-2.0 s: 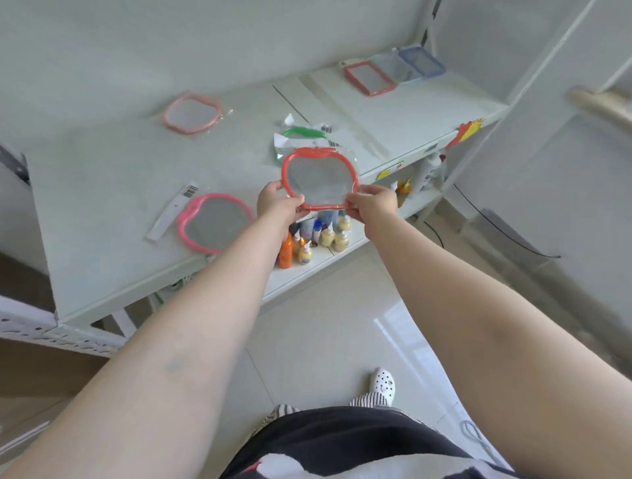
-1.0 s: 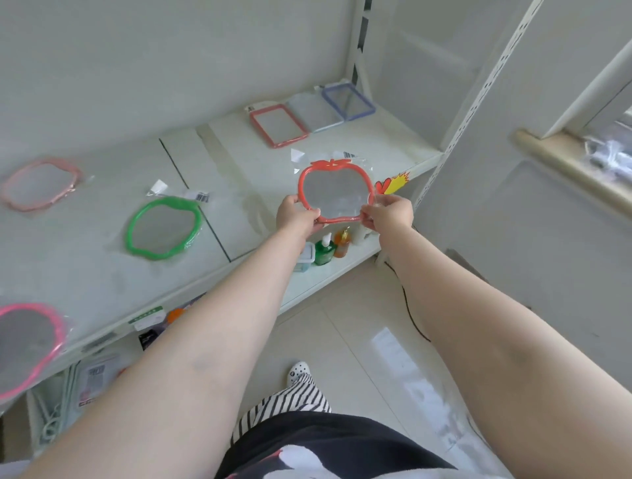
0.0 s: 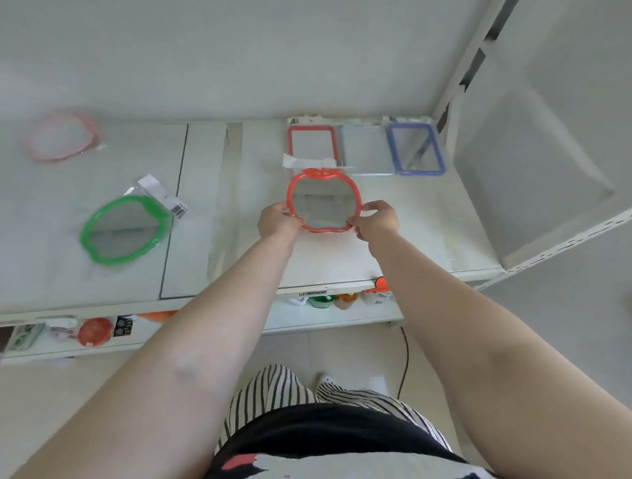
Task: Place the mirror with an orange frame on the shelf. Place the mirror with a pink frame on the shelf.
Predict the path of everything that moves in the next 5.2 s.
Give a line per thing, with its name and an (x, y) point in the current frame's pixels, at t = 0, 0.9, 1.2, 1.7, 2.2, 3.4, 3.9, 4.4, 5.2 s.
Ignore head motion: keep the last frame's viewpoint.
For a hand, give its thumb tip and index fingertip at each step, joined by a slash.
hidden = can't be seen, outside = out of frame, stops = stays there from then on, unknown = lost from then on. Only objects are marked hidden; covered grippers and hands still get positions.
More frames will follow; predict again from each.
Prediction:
orange-framed apple-shaped mirror: (324, 201) (322, 217) (327, 215) (322, 218) (324, 217) (319, 218) stops
bright pink-framed apple-shaped mirror: outside outside outside outside outside outside outside outside (45, 407)
left hand: (304, 222)/(300, 206) (293, 235)/(296, 222) (322, 220)/(305, 186) (336, 230)/(318, 196) (335, 223)/(319, 194) outside outside outside outside
right hand: (349, 222)/(360, 211) (351, 226)/(357, 224) (351, 220)/(364, 215) (337, 184)/(337, 175) (347, 191)/(351, 179) outside outside outside outside

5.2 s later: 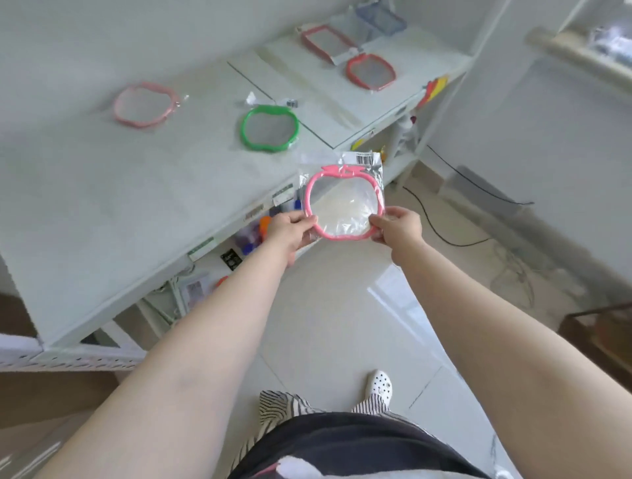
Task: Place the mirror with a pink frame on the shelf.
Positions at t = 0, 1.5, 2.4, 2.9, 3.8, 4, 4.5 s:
bright pink-framed apple-shaped mirror: (344, 202) (467, 105) (431, 56) (405, 52) (398, 59) stops
left hand: (315, 221)/(317, 219) (455, 110)/(455, 108) (433, 58)/(425, 62) (404, 53)/(398, 56) (403, 66)/(385, 48) (404, 66)/(386, 48) (411, 48)/(403, 45)
right hand: (372, 220)/(379, 214) (496, 113)/(496, 112) (461, 54)/(458, 54) (429, 47)/(425, 46) (415, 54)/(416, 47) (416, 52)/(416, 46) (421, 41)/(414, 35)

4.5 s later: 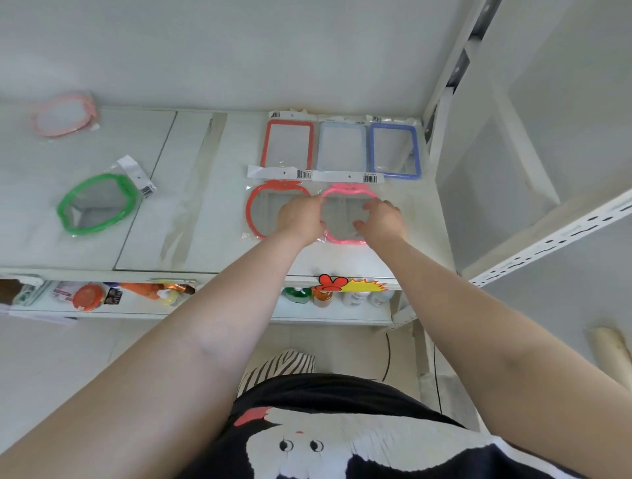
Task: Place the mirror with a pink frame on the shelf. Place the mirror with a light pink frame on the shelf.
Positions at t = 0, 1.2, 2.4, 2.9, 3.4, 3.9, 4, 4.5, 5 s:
light pink-framed apple-shaped mirror: (64, 116) (64, 116) (64, 116) (64, 116) (64, 116) (71, 114) (73, 114) (58, 115) outside
left hand: (322, 222)/(325, 208) outside outside outside outside (29, 116)/(26, 116) (37, 117)/(30, 113) (18, 133)/(22, 125) outside
right hand: (359, 220)/(367, 203) outside outside outside (15, 154)/(38, 151) (62, 123)/(74, 131) (65, 123)/(65, 134) (47, 137)/(67, 126) outside

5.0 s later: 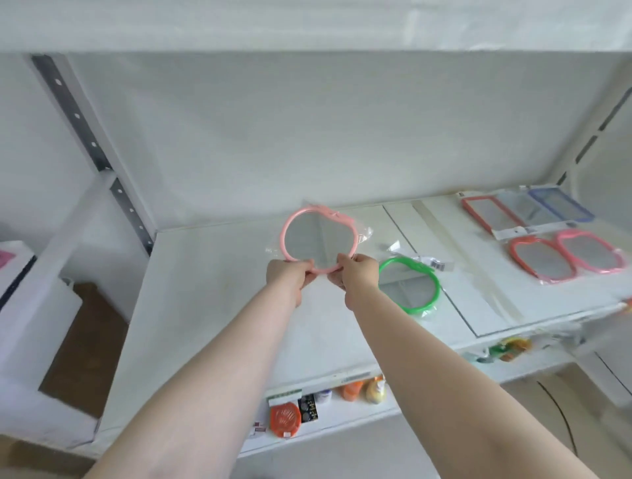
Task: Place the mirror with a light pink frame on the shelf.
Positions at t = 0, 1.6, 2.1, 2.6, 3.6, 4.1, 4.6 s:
light pink-framed apple-shaped mirror: (319, 239) outside outside outside outside outside outside
right hand: (340, 262)/(345, 268) outside outside outside outside outside outside

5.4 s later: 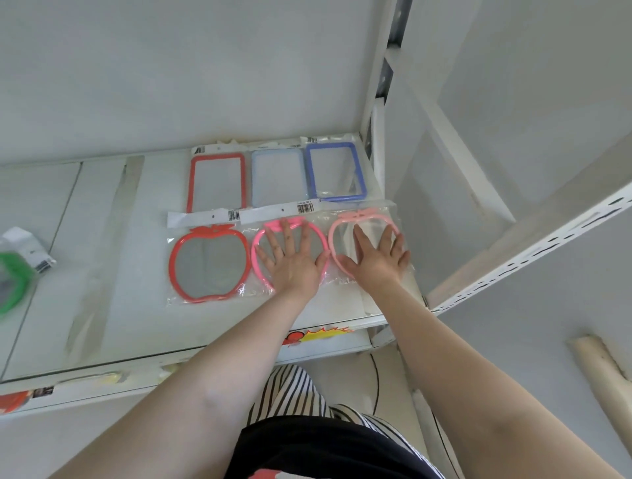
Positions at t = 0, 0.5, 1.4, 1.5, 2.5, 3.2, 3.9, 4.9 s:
left hand: (324, 248)/(302, 222) (319, 243)/(304, 216) (295, 198)/(290, 172) (296, 197)/(289, 170) (240, 193)/(221, 178) (291, 230)/(278, 205) (299, 255)/(280, 226) (254, 270)/(255, 241)
right hand: (339, 254)/(359, 228) (339, 250)/(358, 220) (319, 192)/(317, 178) (318, 191)/(316, 176) (267, 191)/(263, 175) (335, 222)/(340, 199) (327, 245)/(336, 218) (299, 261)/(302, 241)

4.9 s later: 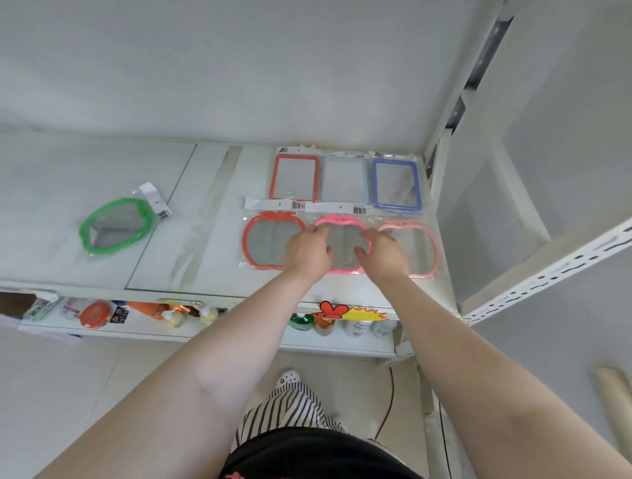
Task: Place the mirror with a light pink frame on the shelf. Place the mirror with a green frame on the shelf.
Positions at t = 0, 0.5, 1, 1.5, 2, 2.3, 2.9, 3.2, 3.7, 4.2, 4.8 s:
green-framed apple-shaped mirror: (117, 225) (117, 225) (117, 225) (117, 225) (117, 225) (117, 225) (119, 225) (119, 233) (39, 249) outside (6, 419)
left hand: (324, 244)/(328, 224) (208, 274)/(210, 254) outside outside outside/(4, 220) outside (62, 228)/(81, 210) (70, 227)/(80, 228) outside outside outside
right hand: (359, 247)/(363, 232) (255, 270)/(260, 252) (53, 321)/(72, 302) (53, 271)/(73, 262) (40, 251)/(62, 245) (9, 257)/(38, 255) (82, 242)/(114, 252) (77, 242)/(111, 253) outside/(12, 275) outside outside

